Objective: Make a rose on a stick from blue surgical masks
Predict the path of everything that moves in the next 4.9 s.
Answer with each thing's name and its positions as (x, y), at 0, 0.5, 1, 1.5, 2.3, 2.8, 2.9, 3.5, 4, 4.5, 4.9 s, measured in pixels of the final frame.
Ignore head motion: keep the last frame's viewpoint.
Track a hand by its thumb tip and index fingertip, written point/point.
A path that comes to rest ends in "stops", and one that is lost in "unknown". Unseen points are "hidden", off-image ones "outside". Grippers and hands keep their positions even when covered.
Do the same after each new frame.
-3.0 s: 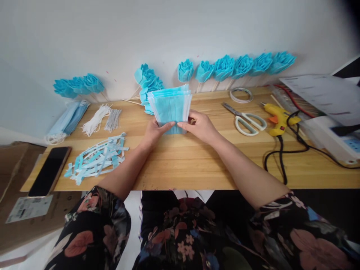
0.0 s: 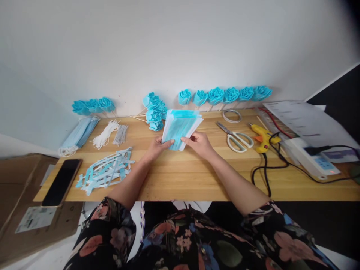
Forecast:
stack of blue surgical masks: (180, 129) (178, 132) (176, 141) (171, 148) (174, 153) stops
single blue surgical mask: hidden hidden hidden hidden (173, 150) (176, 149) (176, 150) (197, 131) (202, 128) (211, 126) (209, 128)
left hand: (175, 141)/(173, 143) (175, 144)/(174, 139) (171, 143)/(168, 129) (165, 143)/(167, 132) (174, 151)/(178, 153) (172, 142)/(174, 143) (171, 140)/(172, 139) (176, 148)/(177, 144) (172, 142)/(174, 144) (175, 130)/(170, 136) (178, 126)/(179, 129)
right hand: (180, 139)/(182, 141) (182, 136)/(186, 141) (181, 142)/(182, 142) (178, 149)/(180, 130) (180, 141)/(181, 130) (184, 139)/(184, 126) (185, 139)/(187, 123) (204, 117)/(202, 123) (214, 117)/(212, 119) (221, 116)/(219, 118) (219, 113)/(211, 117)

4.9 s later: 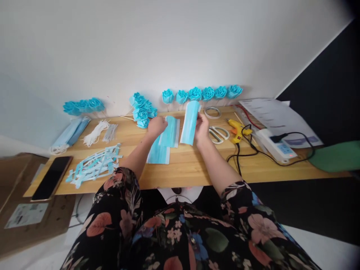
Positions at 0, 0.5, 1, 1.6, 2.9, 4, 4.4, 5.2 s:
stack of blue surgical masks: (161, 149) (159, 145) (162, 146) (159, 156) (158, 149) (154, 147) (155, 150) (150, 149)
single blue surgical mask: (190, 123) (192, 121) (190, 123) (169, 128) (141, 125) (140, 125) (145, 127) (150, 129)
left hand: (164, 122)/(165, 125) (153, 133)/(151, 136) (163, 151)/(164, 149) (173, 132)/(171, 130) (142, 125)/(148, 125) (141, 125)/(147, 125) (146, 128)/(149, 128) (153, 132)/(152, 129)
right hand: (197, 109)/(192, 113) (199, 110)/(196, 114) (196, 110)/(193, 115) (175, 118)/(176, 118) (170, 133)/(169, 133) (171, 132)/(168, 132) (170, 135)/(165, 135) (211, 135)/(211, 128)

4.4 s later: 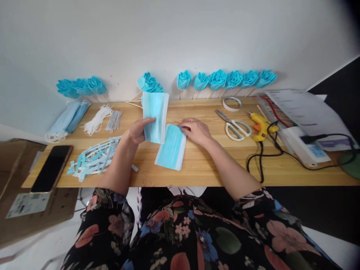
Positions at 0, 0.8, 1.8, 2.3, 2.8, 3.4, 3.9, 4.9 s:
single blue surgical mask: (155, 117) (162, 120) (172, 133) (175, 117) (169, 120) (169, 119) (151, 115) (160, 116)
white-handled scissors: (232, 125) (226, 125) (197, 118) (203, 116) (198, 117) (197, 118) (190, 120) (184, 127)
left hand: (156, 119)/(159, 119) (166, 125)/(163, 120) (171, 134)/(173, 131) (183, 129)/(187, 126) (175, 120)/(177, 128) (177, 124)/(176, 132) (158, 110)/(158, 119) (167, 114)/(169, 127)
right hand: (182, 128)/(176, 127) (229, 131)/(228, 121) (185, 124)/(189, 114) (188, 115)/(197, 110) (184, 119)/(190, 110) (182, 122)/(187, 115) (179, 124)/(182, 119) (174, 131)/(173, 128)

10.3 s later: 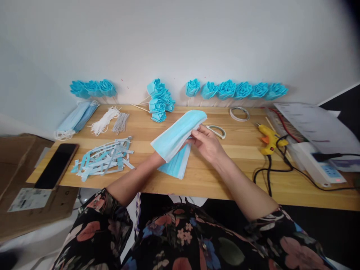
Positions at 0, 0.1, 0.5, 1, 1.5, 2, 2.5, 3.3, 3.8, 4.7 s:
single blue surgical mask: (178, 135) (184, 132) (194, 144) (188, 145) (188, 147) (188, 150) (188, 152) (188, 148) (189, 145) (191, 141)
thin white nose wire: hidden hidden hidden hidden hidden hidden (182, 135) (168, 125) (158, 117) hidden
right hand: (191, 131)/(190, 132) (197, 126)/(195, 125) (191, 140)/(189, 140) (186, 136)/(188, 139) (188, 135)/(187, 136) (186, 137)/(186, 139) (187, 138)/(187, 141) (187, 137)/(188, 140) (189, 135)/(190, 138) (192, 132)/(192, 135)

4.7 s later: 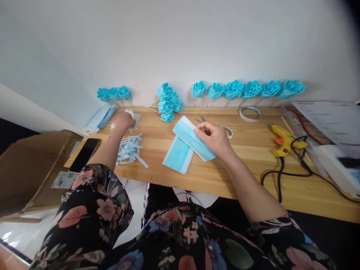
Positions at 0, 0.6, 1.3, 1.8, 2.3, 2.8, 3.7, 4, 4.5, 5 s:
stack of blue surgical masks: (179, 153) (179, 153) (179, 153) (179, 153) (179, 153) (179, 153) (179, 153) (195, 155) stops
single blue surgical mask: (194, 139) (194, 139) (194, 139) (194, 139) (194, 139) (195, 131) (228, 114) (215, 119) (180, 131) (172, 137)
white-handled scissors: (213, 127) (213, 127) (213, 127) (213, 127) (213, 127) (213, 127) (213, 127) (213, 127) (213, 127) (230, 130)
left hand: (133, 122)/(130, 121) (136, 114)/(140, 111) (138, 115)/(140, 112) (137, 115)/(140, 114) (135, 115)/(138, 114) (173, 114)/(174, 106) (176, 140)/(174, 129) (195, 132)/(194, 126) (179, 126)/(179, 115) (169, 132)/(170, 117)
right hand: (195, 130)/(196, 133) (195, 130)/(196, 133) (195, 130)/(196, 133) (195, 130)/(196, 133) (195, 130)/(196, 133) (203, 122)/(203, 127) (237, 105)/(231, 112) (223, 110)/(224, 118) (216, 121)/(214, 119) (232, 135)/(234, 127)

